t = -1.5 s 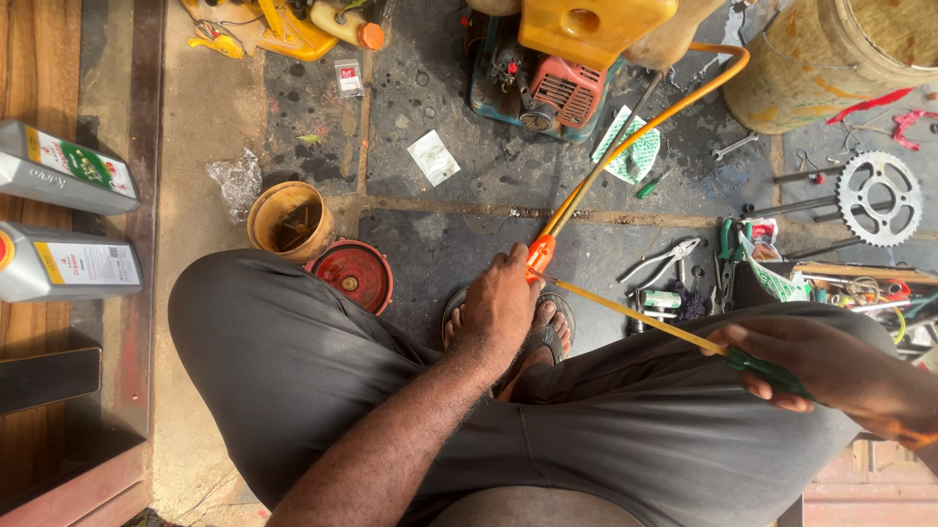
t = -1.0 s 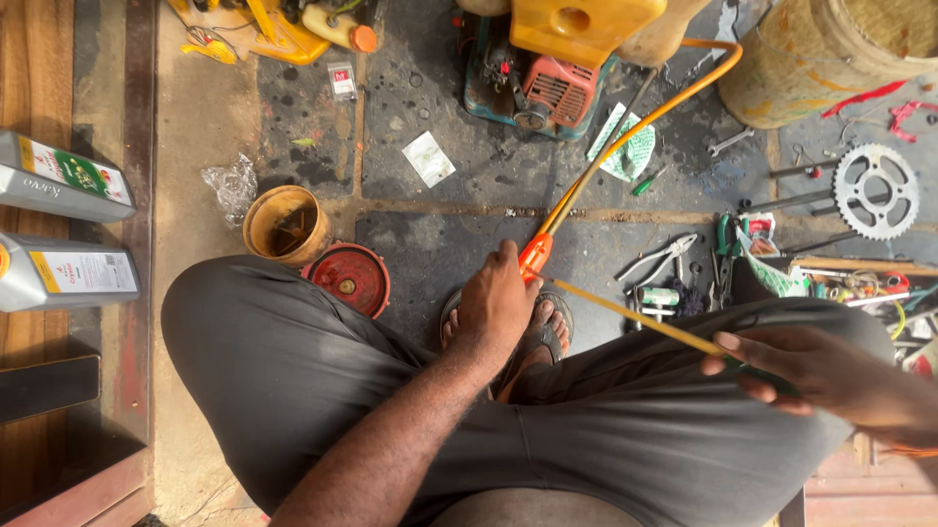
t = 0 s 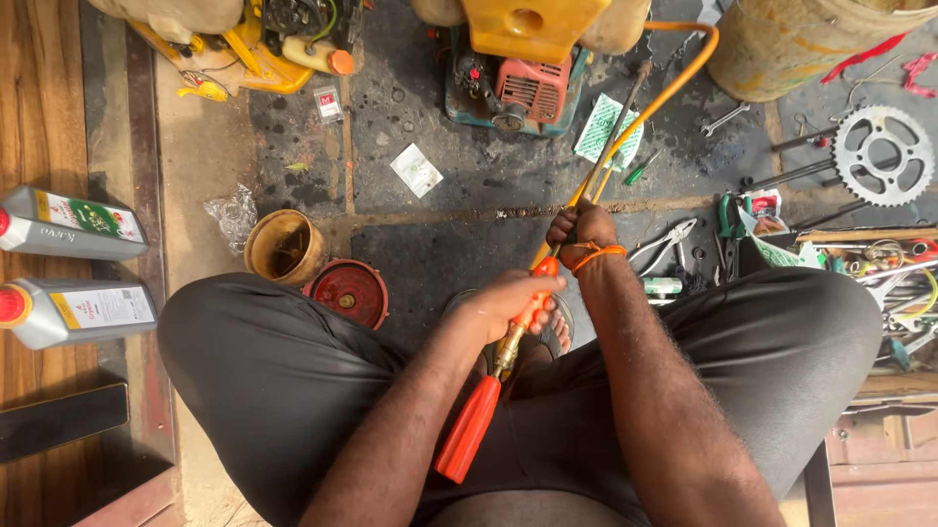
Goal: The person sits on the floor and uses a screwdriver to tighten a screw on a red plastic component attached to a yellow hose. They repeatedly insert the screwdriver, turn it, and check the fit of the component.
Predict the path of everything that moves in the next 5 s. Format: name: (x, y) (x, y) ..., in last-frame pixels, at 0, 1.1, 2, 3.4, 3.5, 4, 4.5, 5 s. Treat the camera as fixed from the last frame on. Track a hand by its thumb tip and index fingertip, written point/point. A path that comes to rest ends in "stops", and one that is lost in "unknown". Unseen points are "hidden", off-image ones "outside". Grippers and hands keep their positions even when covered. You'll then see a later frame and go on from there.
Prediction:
red-handled spray lance with yellow hose: (533, 293) (537, 307) (479, 323) (467, 319) (465, 317) (468, 315) (475, 313) (465, 307)
long yellow screwdriver with green handle: (598, 190) (593, 194) (643, 403) (639, 385) (643, 388) (628, 380) (634, 389) (619, 387)
left hand: (564, 281)/(555, 291) (554, 276)/(555, 297) (486, 354)/(452, 301) (472, 349)/(448, 319) (473, 348)/(449, 313) (477, 344)/(446, 312) (480, 345)/(443, 308) (477, 334)/(441, 302)
right hand: (582, 177)/(576, 199) (586, 190)/(565, 205) (715, 456)/(707, 417) (717, 453)/(705, 396) (721, 448)/(707, 401) (706, 434)/(693, 387) (707, 416)/(693, 402) (687, 407)/(681, 391)

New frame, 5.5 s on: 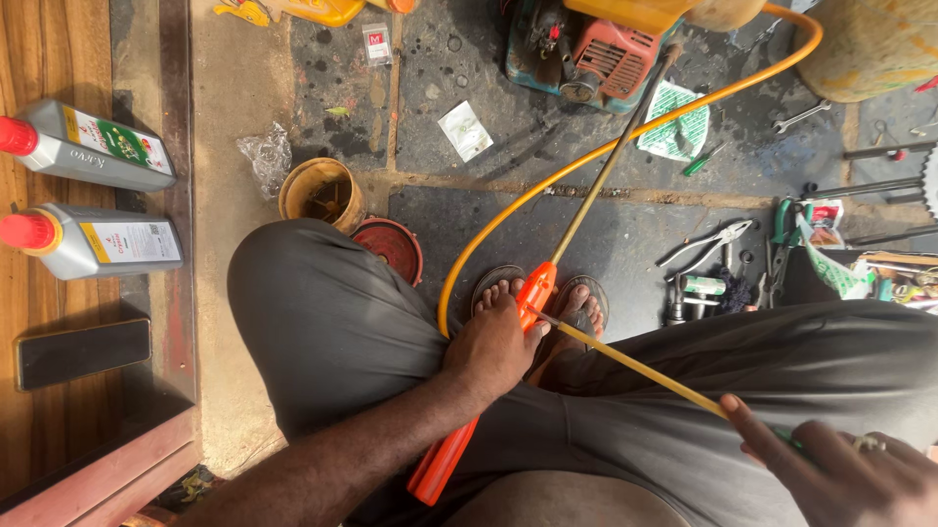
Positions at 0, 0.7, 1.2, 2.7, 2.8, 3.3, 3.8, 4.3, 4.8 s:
red-handled spray lance with yellow hose: (535, 296) (540, 297) (540, 289) (531, 277) (525, 286) (503, 339) (497, 332) (503, 328) (506, 326)
long yellow screwdriver with green handle: (683, 391) (695, 381) (687, 378) (757, 359) (746, 354) (672, 421) (652, 414) (648, 410) (652, 406)
left hand: (543, 329)/(509, 281) (553, 327)/(512, 281) (544, 315)/(508, 273) (566, 266)/(546, 265) (555, 257)/(548, 278) (526, 294)/(526, 340) (515, 282)/(520, 331) stops
right hand: (752, 453)/(726, 399) (781, 437)/(779, 401) (763, 426)/(745, 389) (821, 427)/(822, 392) (825, 437)/(823, 400) (749, 475)/(743, 451) (723, 479)/(714, 441) (720, 470)/(711, 439) (743, 474)/(738, 439)

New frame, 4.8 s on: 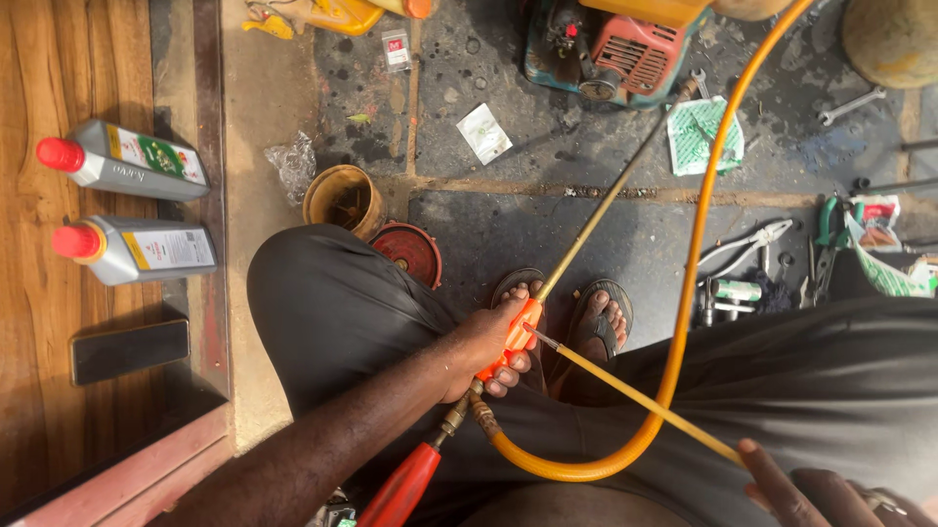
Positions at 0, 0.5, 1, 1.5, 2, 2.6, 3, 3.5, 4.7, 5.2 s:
red-handled spray lance with yellow hose: (514, 335) (511, 336) (512, 332) (508, 322) (516, 330) (545, 341) (545, 341) (545, 341) (551, 300) (544, 296)
long yellow screwdriver with green handle: (674, 419) (670, 420) (673, 427) (649, 413) (710, 418) (441, 280) (627, 373) (608, 433) (801, 343) (698, 269)
left hand: (522, 285)/(528, 345) (521, 289)/(523, 347) (523, 285)/(524, 342) (515, 278)/(517, 334) (519, 283)/(541, 315) (389, 230)/(437, 231) (612, 408)/(626, 362) (599, 477)/(610, 432) (589, 303)/(551, 287) (577, 311)/(535, 271)
right hand: (773, 496)/(768, 458) (753, 508)/(748, 460) (750, 496)/(751, 458) (740, 454)/(720, 445) (796, 491)/(801, 464) (633, 465)/(608, 450) (831, 508)/(862, 451) (744, 517)/(766, 470) (853, 399)/(838, 358) (684, 279)/(689, 268)

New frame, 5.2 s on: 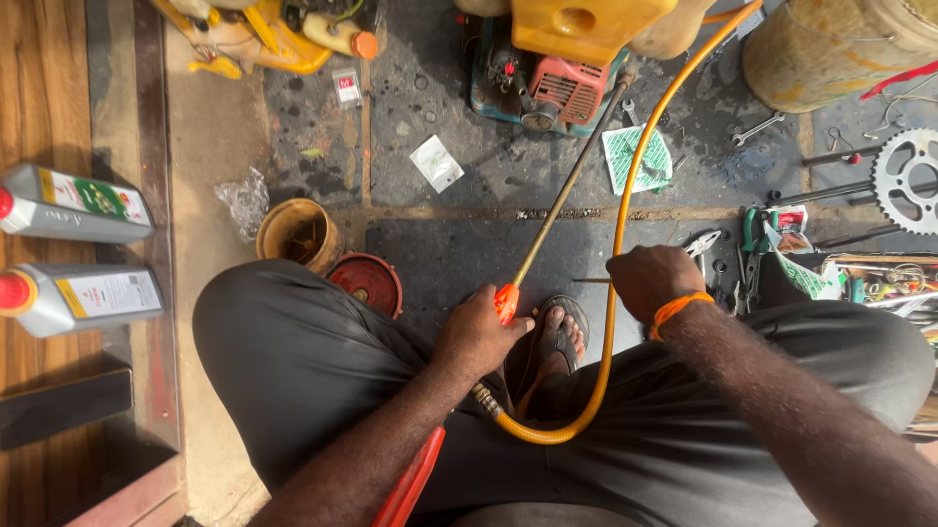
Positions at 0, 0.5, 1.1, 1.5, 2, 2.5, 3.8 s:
red-handled spray lance with yellow hose: (500, 315) (495, 320) (489, 332) stops
long yellow screwdriver with green handle: (638, 280) (693, 300) (648, 414) (640, 406) (640, 401) (633, 398) (628, 432)
left hand: (531, 327)/(490, 291) (518, 330)/(492, 300) (521, 345)/(509, 330) (520, 343)/(512, 328) (520, 342)/(507, 323) (503, 347)/(487, 309) (493, 291)/(509, 335)
right hand: (627, 289)/(631, 279) (712, 328)/(730, 316) (710, 483)/(707, 433) (708, 482)/(694, 421) (709, 464)/(699, 420) (692, 453)/(691, 413) (689, 500)/(686, 458)

